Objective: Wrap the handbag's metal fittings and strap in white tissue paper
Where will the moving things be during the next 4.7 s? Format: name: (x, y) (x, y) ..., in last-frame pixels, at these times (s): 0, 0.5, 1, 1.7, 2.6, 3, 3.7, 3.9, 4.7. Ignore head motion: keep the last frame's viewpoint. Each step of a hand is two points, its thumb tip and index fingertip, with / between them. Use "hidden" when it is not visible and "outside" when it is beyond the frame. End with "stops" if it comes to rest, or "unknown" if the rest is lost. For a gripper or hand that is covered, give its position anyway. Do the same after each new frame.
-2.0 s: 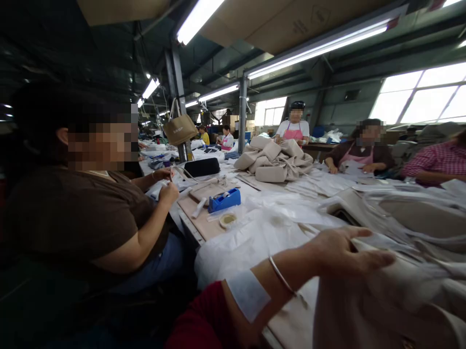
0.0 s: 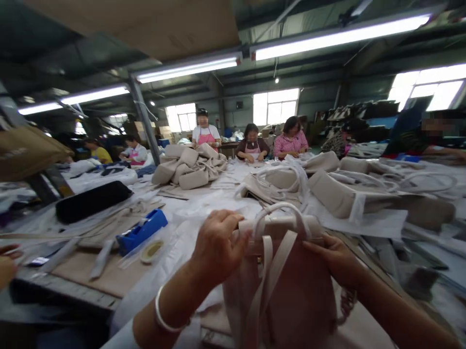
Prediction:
beige handbag with strap: (284, 286) (278, 255) (276, 260) (292, 272) (274, 265) (290, 258) (289, 257) (297, 256) (303, 261)
left hand: (251, 232)/(248, 221) (292, 268)/(300, 276) (292, 275)/(293, 274) (268, 237)/(269, 250) (246, 272)/(238, 272) (248, 242)/(244, 247) (239, 262)/(239, 262) (243, 240)/(245, 230) (268, 144)/(271, 139)
right hand: (304, 243)/(297, 237) (313, 241)/(301, 238) (279, 226)/(266, 198) (280, 224)/(270, 222) (304, 250)/(303, 260) (338, 239)/(322, 251) (325, 293)/(326, 296) (328, 304)/(343, 329) (327, 218)/(317, 219)

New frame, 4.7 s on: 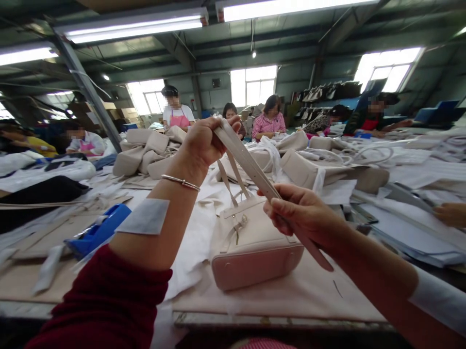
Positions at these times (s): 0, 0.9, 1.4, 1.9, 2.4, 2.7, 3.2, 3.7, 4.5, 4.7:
beige handbag with strap: (255, 242) (256, 241) (255, 241) (258, 248) (248, 244) (253, 233) (258, 227) (255, 218) (270, 248) (270, 249)
small white tissue paper sheet: hidden hidden hidden hidden hidden hidden hidden (276, 187) (283, 211) (283, 211)
left hand: (222, 119)/(227, 114) (208, 211)/(205, 210) (234, 234)/(232, 237) (219, 231)/(219, 225) (275, 212)/(280, 227) (279, 208)/(280, 214) (281, 213)/(282, 228) (278, 208)/(277, 220) (274, 206)/(276, 202) (273, 206)/(274, 201)
right hand: (273, 197)/(269, 199) (291, 220)/(295, 226) (279, 224)/(278, 225) (288, 235)/(292, 252) (277, 232)/(276, 248) (286, 219)/(283, 226) (275, 198)/(275, 210) (280, 183)/(282, 183) (283, 229)/(272, 212) (280, 224)/(271, 215)

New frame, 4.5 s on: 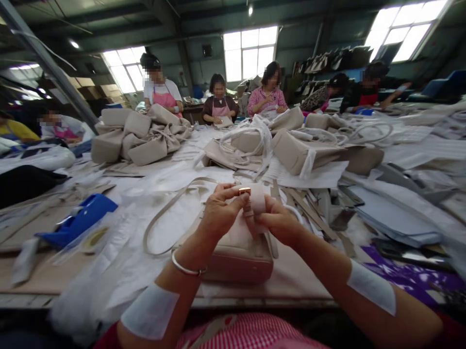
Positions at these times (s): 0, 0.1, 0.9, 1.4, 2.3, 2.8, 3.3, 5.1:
beige handbag with strap: (239, 242) (238, 244) (236, 249) (230, 246) (221, 253) (223, 251) (224, 246) (225, 226)
small white tissue paper sheet: (257, 202) (256, 202) (247, 203) (259, 206) (250, 206) (250, 200) (261, 200) (261, 201)
left hand: (246, 197)/(250, 191) (246, 196)/(248, 190) (242, 186)/(257, 188) (263, 195)/(269, 205) (256, 200)/(263, 199) (254, 197)/(255, 207) (267, 200)/(269, 209) (269, 202)/(266, 214)
right hand: (254, 221)/(246, 203) (251, 217)/(243, 206) (260, 184)/(261, 195) (262, 185)/(267, 201) (257, 195)/(269, 209) (264, 202)/(251, 182) (262, 202)/(262, 198) (350, 203)/(345, 207)

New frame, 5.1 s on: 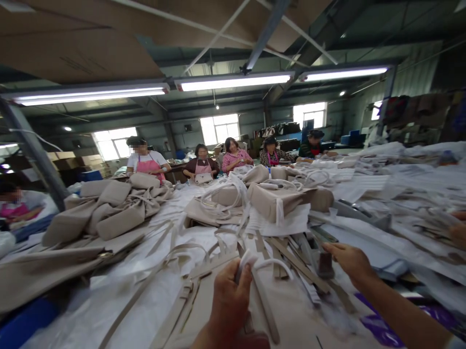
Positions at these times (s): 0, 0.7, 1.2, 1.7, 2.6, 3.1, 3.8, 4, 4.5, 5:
beige handbag with strap: (211, 305) (217, 299) (212, 323) (209, 327) (210, 330) (207, 328) (208, 326) stops
small white tissue paper sheet: (244, 264) (251, 264) (258, 263) (261, 270) (257, 268) (247, 264) (242, 262) (243, 263) (251, 260) (252, 262)
left hand: (250, 263)/(251, 278) (253, 268)/(255, 273) (255, 273)/(256, 275) (258, 279)/(259, 280) (253, 275)/(256, 275) (251, 272)/(252, 265) (244, 265)/(249, 264) (245, 265)/(250, 263) (250, 278)/(258, 296) (254, 289)/(257, 299)
right hand: (326, 245)/(325, 250) (329, 261)/(333, 271) (308, 267)/(311, 276) (256, 273)/(269, 290) (260, 279)/(261, 290) (250, 267)/(253, 272) (247, 265)/(248, 268) (250, 261)/(250, 268) (253, 252)/(259, 262) (249, 278)/(253, 284)

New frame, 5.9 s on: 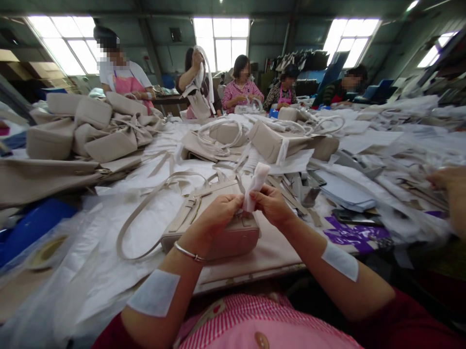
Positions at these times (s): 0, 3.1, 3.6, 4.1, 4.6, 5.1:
beige handbag with strap: (211, 223) hidden hidden (224, 184) (208, 206) (208, 211)
small white tissue paper sheet: (256, 184) hidden hidden (253, 173) (257, 177) (263, 176)
right hand: (250, 193)/(250, 196) (310, 178)/(309, 181) (314, 176)/(313, 180) (310, 188)/(309, 192) (265, 186)/(264, 193) (252, 188)/(253, 196)

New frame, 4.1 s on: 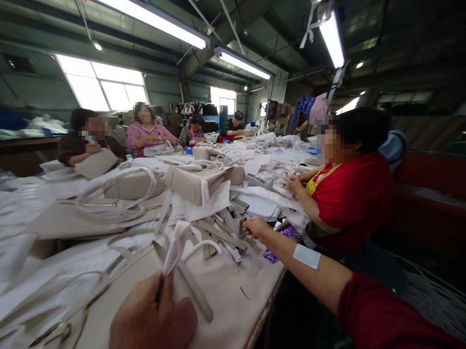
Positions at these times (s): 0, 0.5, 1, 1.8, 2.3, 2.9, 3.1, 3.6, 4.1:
beige handbag with strap: (131, 296) outside outside outside outside outside outside outside outside
small white tissue paper sheet: (176, 247) (184, 248) (190, 247) (187, 255) (180, 250) (169, 259) (163, 257) (153, 264) (159, 264)
left hand: (175, 296)/(177, 285) (173, 280)/(171, 292) (178, 280)/(176, 289) (175, 286)/(176, 292) (172, 287)/(174, 289) (160, 289)/(169, 292) (158, 293)/(169, 287) (156, 287)/(163, 295) (154, 275)/(160, 293)
right hand: (241, 222)/(242, 226) (194, 264)/(197, 271) (180, 273)/(185, 284) (178, 274)/(185, 284) (175, 285)/(174, 291) (165, 287)/(172, 288) (162, 288)/(169, 289) (159, 284)/(171, 294) (158, 284)/(167, 291)

